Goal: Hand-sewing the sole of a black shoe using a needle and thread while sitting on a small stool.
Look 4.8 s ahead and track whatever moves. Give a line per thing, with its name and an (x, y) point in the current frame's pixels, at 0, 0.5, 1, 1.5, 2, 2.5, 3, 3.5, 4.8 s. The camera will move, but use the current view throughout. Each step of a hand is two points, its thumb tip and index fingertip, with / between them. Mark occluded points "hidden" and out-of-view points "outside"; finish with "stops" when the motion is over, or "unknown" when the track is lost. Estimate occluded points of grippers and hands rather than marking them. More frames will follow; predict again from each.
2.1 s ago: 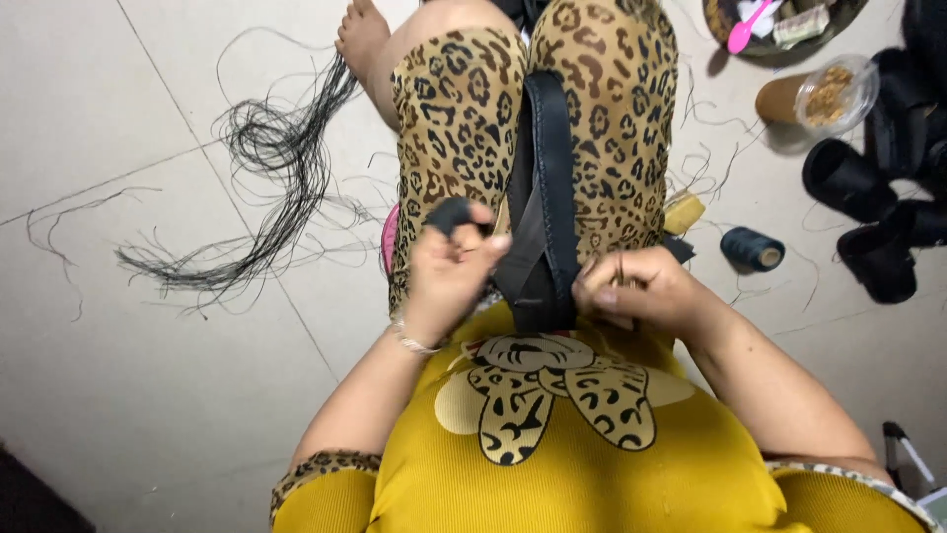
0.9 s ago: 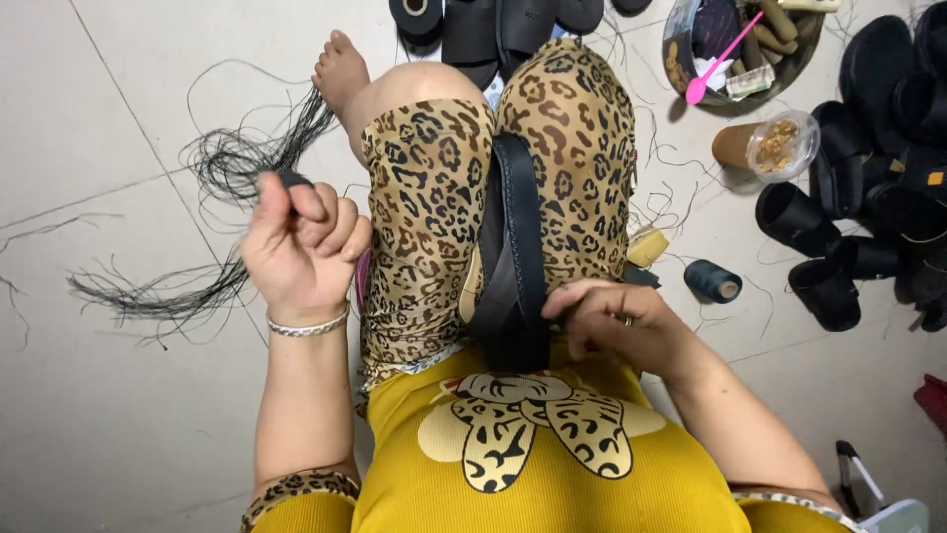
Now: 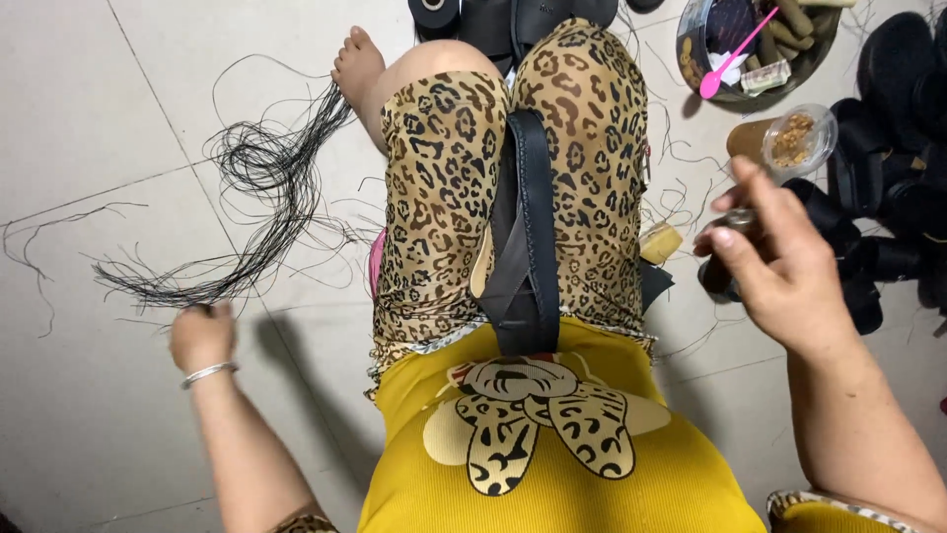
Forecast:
wooden-handled awl: (728, 230) (606, 285) (605, 283) (595, 289) (595, 286) (681, 279) (613, 311) (581, 311) (618, 300)
black sewing thread strand: (370, 296) (415, 294) (467, 292) (530, 290) (520, 292) (569, 283) (581, 304) (495, 289) (453, 250)
left hand: (221, 296)/(224, 311) (522, 286)/(486, 290) (529, 271)/(488, 283) (527, 289)/(492, 302) (512, 293)/(514, 276) (513, 289)/(515, 285) (517, 290)/(511, 285) (475, 282)/(470, 242) (405, 218)/(449, 220)
right hand: (716, 236)/(726, 171) (608, 306)/(569, 279) (619, 319)/(569, 283) (557, 294)/(570, 290) (557, 287)/(563, 280) (663, 297)/(621, 252) (589, 315)/(583, 329) (530, 313)/(516, 301) (586, 308)/(580, 265)

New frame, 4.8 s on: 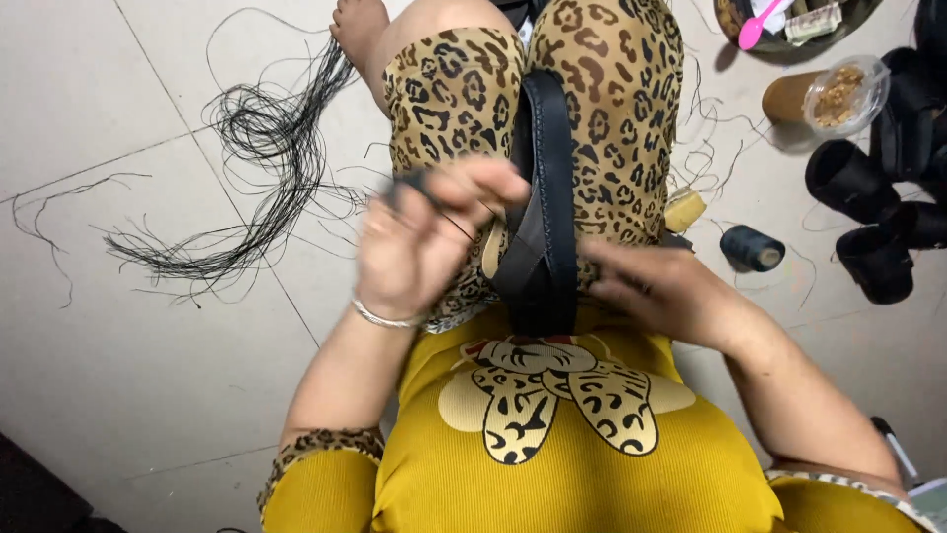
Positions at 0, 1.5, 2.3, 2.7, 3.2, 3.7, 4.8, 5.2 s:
wooden-handled awl: (636, 281) (626, 263) (621, 266) (613, 265) (604, 249) (677, 242) (651, 269) (640, 280)
black sewing thread strand: (462, 230) hidden hidden (538, 275) (536, 263) (588, 259) (517, 265) (414, 202)
left hand: (408, 201)/(457, 204) (538, 258)/(487, 265) (560, 282)/(522, 297) (551, 323)/(549, 313) (531, 265)/(523, 254) (545, 286)/(533, 258) (423, 290)/(464, 279) (222, 90)/(263, 105)
right hand: (601, 288)/(597, 244) (618, 285)/(581, 256) (576, 268)/(585, 264) (584, 263)/(582, 260) (577, 262)/(575, 241) (652, 274)/(623, 236) (883, 148)/(846, 137) (611, 273)/(592, 297)

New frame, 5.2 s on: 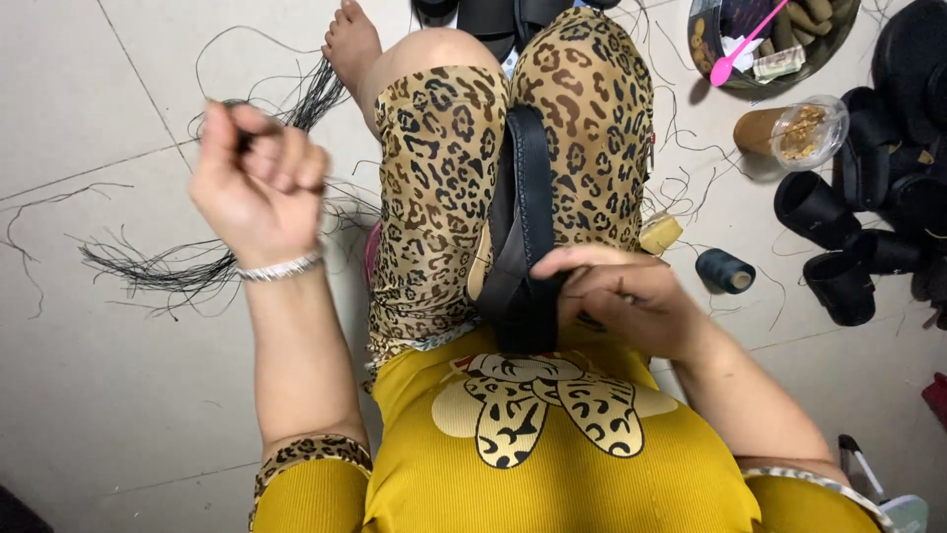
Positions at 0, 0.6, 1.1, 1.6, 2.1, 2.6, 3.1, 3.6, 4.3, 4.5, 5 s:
wooden-handled awl: (614, 299) (625, 269) (623, 273) (602, 265) (582, 266) (591, 272) (608, 271) (612, 277) (621, 296) (623, 302) (630, 317)
black sewing thread strand: (400, 222) (565, 265) (542, 274) (524, 281) (517, 284) (542, 267) (567, 251) (592, 234) (510, 280) (483, 305) (494, 303)
left hand: (217, 113)/(256, 128) (375, 238)/(387, 200) (269, 259)/(253, 268) (520, 260)/(491, 275) (494, 244)/(487, 267) (533, 327)/(541, 304) (523, 290)/(516, 300) (552, 293)/(521, 293) (457, 295)/(461, 284) (435, 340)/(428, 353) (446, 300)/(456, 326)
right hand: (587, 292)/(569, 314) (614, 220)/(617, 264) (615, 293)/(575, 255) (600, 292)/(556, 261) (554, 273)/(560, 260) (561, 275)/(565, 271) (625, 285)/(572, 256) (596, 247)/(594, 272) (725, 179)/(730, 154) (855, 134)/(872, 104) (582, 321)/(574, 322)

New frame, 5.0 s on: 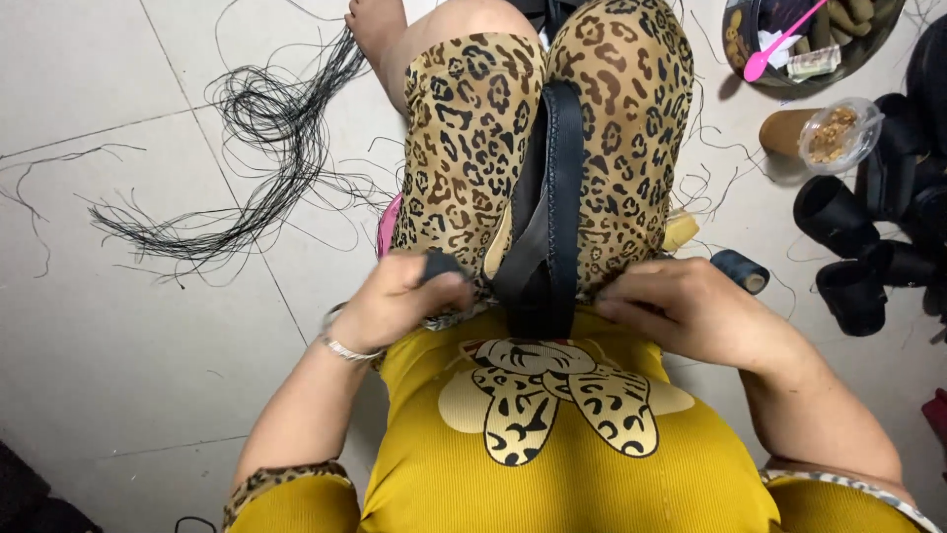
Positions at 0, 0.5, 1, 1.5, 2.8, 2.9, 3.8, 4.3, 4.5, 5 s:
wooden-handled awl: (651, 303) (650, 250) (646, 248) (638, 252) (620, 230) (619, 232) (641, 229) stops
black sewing thread strand: (511, 281) (483, 270) hidden hidden hidden hidden (513, 267) (523, 268) (523, 259) (511, 260)
left hand: (462, 275)/(470, 302) (367, 264)/(359, 298) (513, 235)/(486, 247) (524, 235)/(513, 252) (530, 213)/(517, 238) (531, 213)/(517, 236) (509, 249)/(526, 234) (511, 228)/(508, 209) (180, 161)/(181, 169) (142, 206)/(118, 201)
right hand: (600, 305)/(591, 306) (639, 185)/(641, 233) (636, 246)/(629, 196) (620, 268)/(593, 241) (592, 246)/(603, 237) (585, 247)/(596, 235) (675, 289)/(651, 274) (791, 306)/(766, 312) (823, 242)/(797, 228) (561, 291)/(569, 302)

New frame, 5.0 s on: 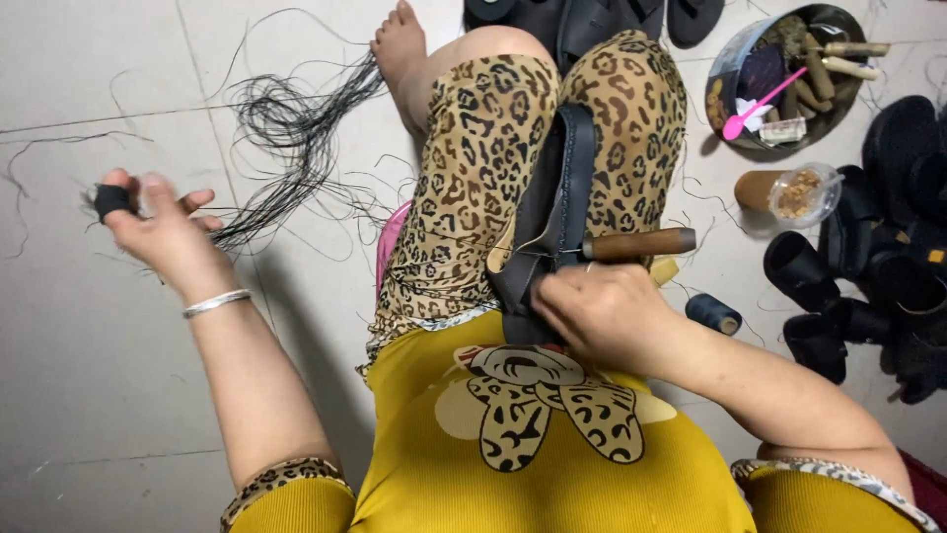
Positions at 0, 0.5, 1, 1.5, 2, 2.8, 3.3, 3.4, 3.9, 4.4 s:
black sandal: (550, 222) (559, 229) (548, 231) (563, 238) (556, 238) (552, 237) (556, 235) (556, 232) (556, 223) (558, 223)
wooden-handled awl: (633, 244) (633, 244) (615, 247) (615, 250) (613, 252) (609, 249) (618, 262) (621, 254) (615, 252) (626, 250)
black sewing thread strand: (511, 266) (575, 310) (567, 299) (558, 286) (544, 283) (536, 264) (542, 266) (543, 267) (550, 270) (553, 260)
left hand: (158, 183)/(136, 175) (526, 267)/(511, 289) (523, 322)/(497, 340) (535, 296)/(537, 290) (530, 274)/(526, 265) (525, 268)/(512, 243) (541, 289)/(527, 248) (540, 284)/(522, 285) (554, 271)/(550, 259) (550, 257)/(548, 239)
right hand: (558, 296)/(564, 307) (645, 344)/(632, 308) (600, 260)/(591, 259) (595, 259)/(585, 250) (581, 257)/(581, 249) (573, 259)/(580, 247) (593, 261)/(579, 256) (592, 261)/(587, 260) (590, 259)/(587, 256) (617, 265)/(595, 254)

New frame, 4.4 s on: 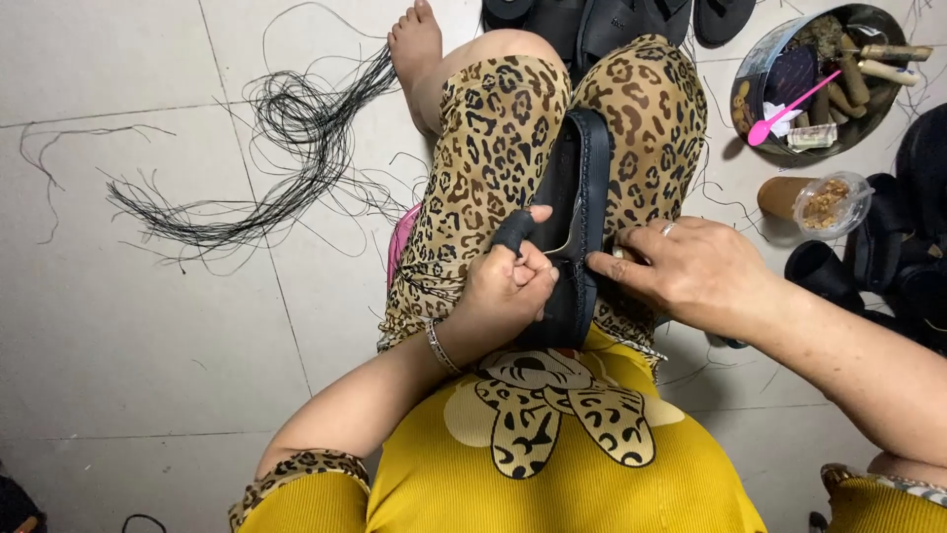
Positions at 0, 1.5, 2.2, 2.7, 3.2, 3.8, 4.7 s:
wooden-handled awl: (639, 258) (643, 287) (651, 294) (600, 295) (621, 318) (656, 355) (778, 214)
black sewing thread strand: (562, 266) (624, 257) (635, 254) (526, 277) (515, 306) (541, 271) (442, 195)
left hand: (560, 263)/(559, 245) (572, 270)/(558, 220) (590, 307)/(577, 325) (467, 263)/(492, 253) (477, 340)/(443, 351) (502, 193)/(531, 156) (301, 59)/(306, 70)
right hand: (629, 273)/(607, 261) (635, 248)/(632, 269) (662, 248)/(631, 247) (568, 265)/(560, 252) outside (604, 350)/(582, 343) (754, 206)/(779, 154)

